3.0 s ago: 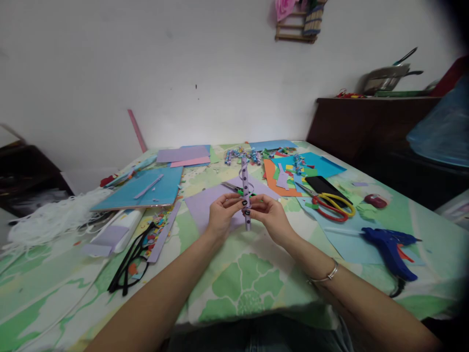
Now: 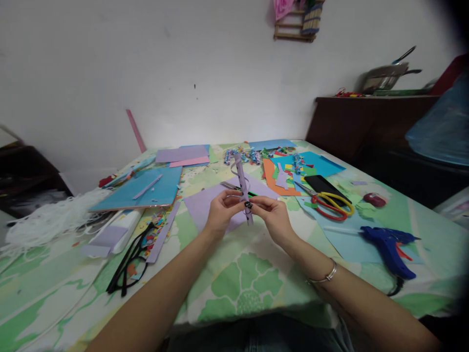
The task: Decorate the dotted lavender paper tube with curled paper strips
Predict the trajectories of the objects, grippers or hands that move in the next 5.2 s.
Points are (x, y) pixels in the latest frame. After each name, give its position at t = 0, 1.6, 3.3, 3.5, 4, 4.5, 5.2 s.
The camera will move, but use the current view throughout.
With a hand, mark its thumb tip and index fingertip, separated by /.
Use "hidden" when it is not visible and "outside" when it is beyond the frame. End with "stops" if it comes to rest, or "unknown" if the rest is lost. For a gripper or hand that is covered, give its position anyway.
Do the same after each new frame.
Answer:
dotted lavender paper tube with curled strip: (244, 190) (250, 204) stops
blue hot glue gun: (386, 243) (386, 243) (376, 262) (321, 266) (308, 264) stops
left hand: (248, 204)/(241, 195) (253, 216)/(253, 200) (256, 221)/(254, 202) (258, 223)/(255, 204) stops
right hand: (248, 207)/(249, 201) (259, 220)/(254, 230) (362, 275)/(341, 261) (312, 284)/(303, 300) (300, 281)/(294, 278) (295, 280)/(294, 288) (296, 282)/(290, 278)

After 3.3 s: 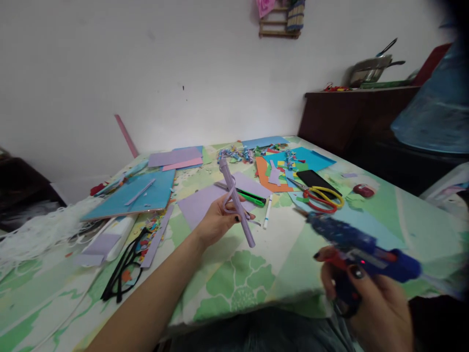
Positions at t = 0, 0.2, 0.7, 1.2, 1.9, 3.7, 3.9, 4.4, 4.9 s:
dotted lavender paper tube with curled strip: (236, 200) (237, 201) (238, 203) (239, 203) (239, 202) (241, 202) (242, 202) (245, 202) (246, 200)
blue hot glue gun: (358, 250) (307, 257) (294, 257) (293, 256) (293, 258) (386, 243) stops
left hand: (244, 219)/(243, 201) (246, 221)/(244, 202) (248, 223)/(246, 204) (248, 221)/(245, 205) (247, 222)/(245, 205) (247, 222)/(246, 204) (249, 224)/(247, 206) (253, 227)/(247, 209) (254, 226)/(247, 209)
right hand: (345, 263)/(327, 252) (299, 276)/(291, 292) (288, 274)/(283, 271) (284, 273)/(284, 281) (286, 275)/(280, 272) (325, 237)/(321, 225) (265, 240)/(266, 224) (262, 239)/(256, 235) (258, 238)/(251, 236)

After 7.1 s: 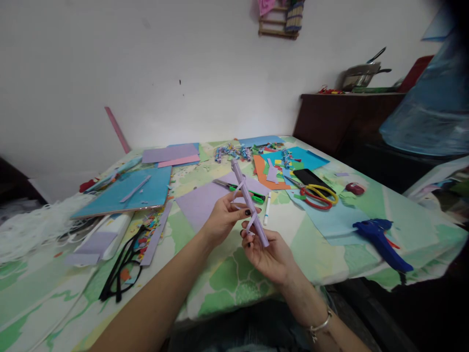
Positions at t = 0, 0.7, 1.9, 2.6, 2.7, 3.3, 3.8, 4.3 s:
dotted lavender paper tube with curled strip: (248, 200) (243, 195) (266, 184) (264, 190) (260, 192) (262, 191) (263, 190) (254, 191)
left hand: (254, 211)/(251, 196) (248, 206)/(240, 189) (253, 203)/(246, 199) (253, 210)/(241, 220) (254, 211)/(240, 219) (254, 210)/(254, 212) (259, 214)/(252, 212) (261, 215)/(261, 212)
right hand: (250, 229)/(246, 224) (259, 228)/(257, 225) (264, 221)/(265, 215) (267, 227)/(266, 218) (269, 228)/(265, 218) (271, 230)/(266, 217) (271, 230)/(266, 217) (275, 216)/(269, 217)

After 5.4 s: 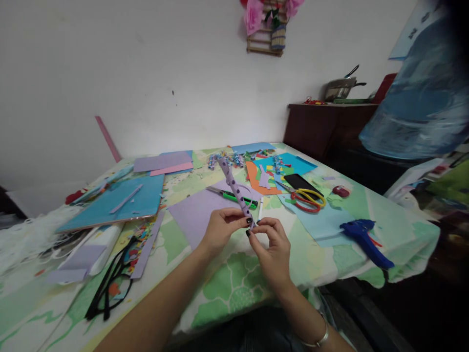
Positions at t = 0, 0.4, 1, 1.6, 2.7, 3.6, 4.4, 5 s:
dotted lavender paper tube with curled strip: (237, 195) (236, 194) (240, 197) (241, 197) (248, 191) (254, 192) (250, 192) (250, 189)
right hand: (252, 232)/(251, 233) (252, 233)/(252, 234) (258, 231)/(258, 232) (256, 231)/(257, 232) (267, 219)/(264, 220) (260, 223)/(263, 216) stops

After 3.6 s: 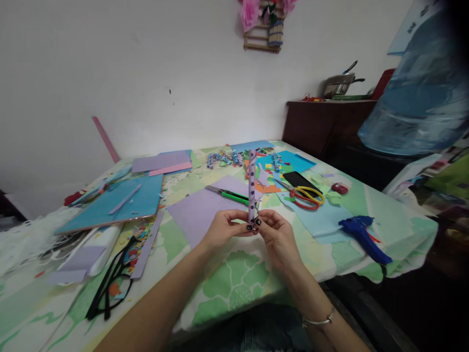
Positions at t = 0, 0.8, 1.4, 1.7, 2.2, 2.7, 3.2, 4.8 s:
dotted lavender paper tube with curled strip: (252, 191) (248, 191) (249, 188) (246, 186) (246, 186) (247, 183) (246, 181) (242, 180)
left hand: (257, 227)/(256, 220) (254, 228)/(254, 219) (251, 222)/(252, 215) (251, 221)/(252, 214) (251, 222)/(252, 215) (250, 220)/(249, 215) (249, 218)/(248, 214) (245, 214)/(244, 208)

